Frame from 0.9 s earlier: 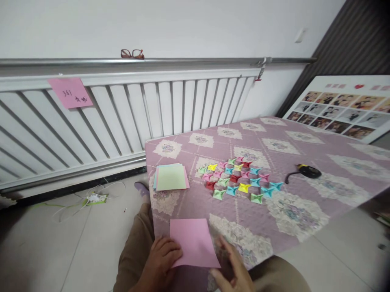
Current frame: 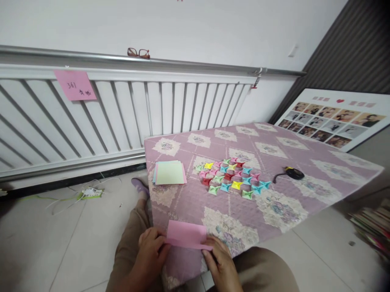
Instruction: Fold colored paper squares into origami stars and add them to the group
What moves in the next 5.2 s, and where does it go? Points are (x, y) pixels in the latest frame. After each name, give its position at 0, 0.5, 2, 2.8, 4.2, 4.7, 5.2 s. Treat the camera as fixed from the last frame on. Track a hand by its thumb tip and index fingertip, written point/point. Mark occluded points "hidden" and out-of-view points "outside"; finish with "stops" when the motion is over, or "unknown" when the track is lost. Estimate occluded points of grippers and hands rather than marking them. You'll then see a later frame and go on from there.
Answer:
left hand: (167, 242)/(169, 245) (168, 234)/(165, 243) (169, 232)/(165, 241) (169, 232)/(165, 240) (182, 249)/(187, 245) (185, 249)/(186, 243) (162, 249)/(170, 246)
right hand: (204, 249)/(200, 245) (203, 240)/(208, 226) (201, 235)/(205, 234) (202, 235)/(204, 234) (207, 237)/(207, 232) unknown

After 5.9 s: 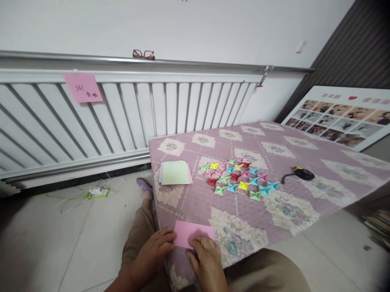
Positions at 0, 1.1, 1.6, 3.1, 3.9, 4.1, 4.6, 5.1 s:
pink paper square: (193, 235) (190, 243) (195, 248) (195, 237) stops
left hand: (165, 245)/(174, 249) (177, 271)/(183, 267) (181, 252)/(186, 254) (186, 236)/(182, 244) (185, 235)/(182, 243) (185, 234)/(181, 243) (186, 235)/(181, 241) (193, 247)/(192, 247)
right hand: (191, 247)/(188, 243) (203, 251)/(195, 248) (209, 260)/(201, 260) (202, 242)/(206, 253) (203, 243)/(206, 253) (204, 243)/(206, 252) (203, 242)/(206, 253) (204, 243)/(206, 248)

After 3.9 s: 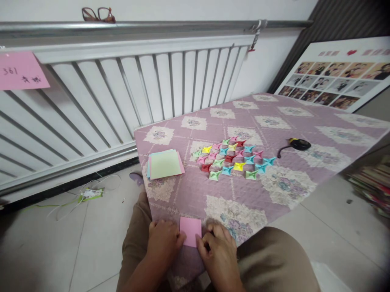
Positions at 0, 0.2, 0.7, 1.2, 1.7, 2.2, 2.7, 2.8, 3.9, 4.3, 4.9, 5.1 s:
pink paper square: (190, 231) (191, 231) (190, 231) (191, 230) (193, 231) (191, 231) (191, 230) (191, 231) (190, 232) (188, 231) (188, 244) (188, 246)
left hand: (180, 230)/(177, 239) (180, 230)/(177, 239) (181, 230)/(177, 237) (190, 242)/(189, 241) (190, 245)/(195, 242) (187, 252)/(194, 248) (186, 255)/(188, 250) (186, 255)/(187, 250) (175, 251)/(179, 246) (173, 249)/(179, 247) (175, 258)/(182, 257) (174, 260)/(179, 259)
right hand: (200, 235)/(204, 245) (201, 236)/(203, 245) (200, 235)/(204, 245) (201, 235)/(203, 241) (208, 254)/(200, 250) (208, 255)/(196, 247) (198, 263)/(189, 249) (197, 262)/(188, 249) (210, 259)/(205, 246) (196, 240)/(198, 234) (198, 257)/(189, 252) (197, 259)/(188, 251)

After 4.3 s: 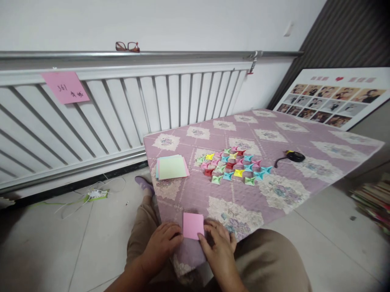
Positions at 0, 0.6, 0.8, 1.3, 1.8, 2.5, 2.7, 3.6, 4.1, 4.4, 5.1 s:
pink paper square: (193, 225) (194, 235) (193, 236) (190, 230) (190, 227) (189, 225) (189, 226) (190, 225) (193, 223) stops
left hand: (180, 239)/(184, 239) (183, 243)/(188, 244) (181, 246)/(185, 247) (173, 239)/(179, 235) (173, 236)/(173, 237) (175, 229)/(169, 233) (174, 229)/(170, 232) (175, 227)/(172, 226) (182, 237)/(188, 233) (182, 237)/(187, 233) (179, 240)/(186, 238)
right hand: (200, 234)/(202, 229) (201, 247)/(194, 242) (201, 249)/(193, 241) (193, 245)/(188, 247) (193, 240)/(193, 245) (192, 233)/(194, 242) (191, 232)/(194, 242) (192, 233)/(195, 241) (194, 235)/(196, 243) (194, 247)/(188, 239) (190, 249)/(185, 238)

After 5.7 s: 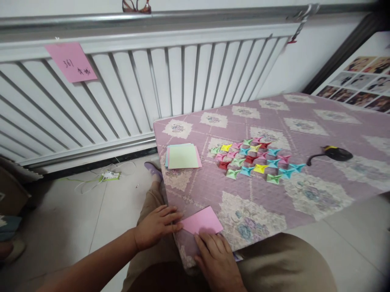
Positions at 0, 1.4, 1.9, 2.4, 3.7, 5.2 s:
pink paper square: (202, 222) (200, 218) (199, 232) (202, 230) (201, 227) (202, 224)
left hand: (171, 229)/(182, 226) (159, 228)/(168, 220) (183, 250)/(190, 237) (194, 249)/(200, 235) (186, 233)/(190, 232) (189, 221)/(183, 224)
right hand: (193, 251)/(194, 236) (209, 228)/(206, 232) (211, 230)/(215, 234) (210, 237)/(204, 234) (210, 242)/(206, 242) (206, 233)/(207, 243)

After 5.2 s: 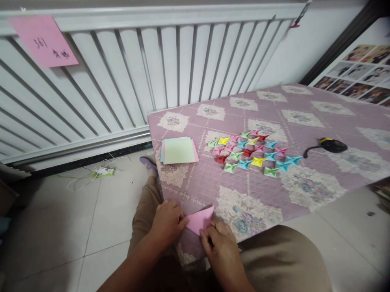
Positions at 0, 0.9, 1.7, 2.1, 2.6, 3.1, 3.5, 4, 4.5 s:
left hand: (186, 218)/(180, 221) (186, 217)/(181, 220) (186, 218)/(178, 217) (183, 222)/(186, 221) (189, 244)/(196, 230) (186, 245)/(188, 224) (189, 250)/(185, 222) (202, 259)/(204, 229) (197, 250)/(204, 225)
right hand: (204, 229)/(205, 239) (204, 244)/(195, 229) (194, 254)/(192, 230) (194, 253)/(193, 230) (198, 255)/(196, 234) (209, 252)/(202, 239) (208, 251)/(203, 240) (209, 252)/(203, 238) (206, 254)/(204, 235)

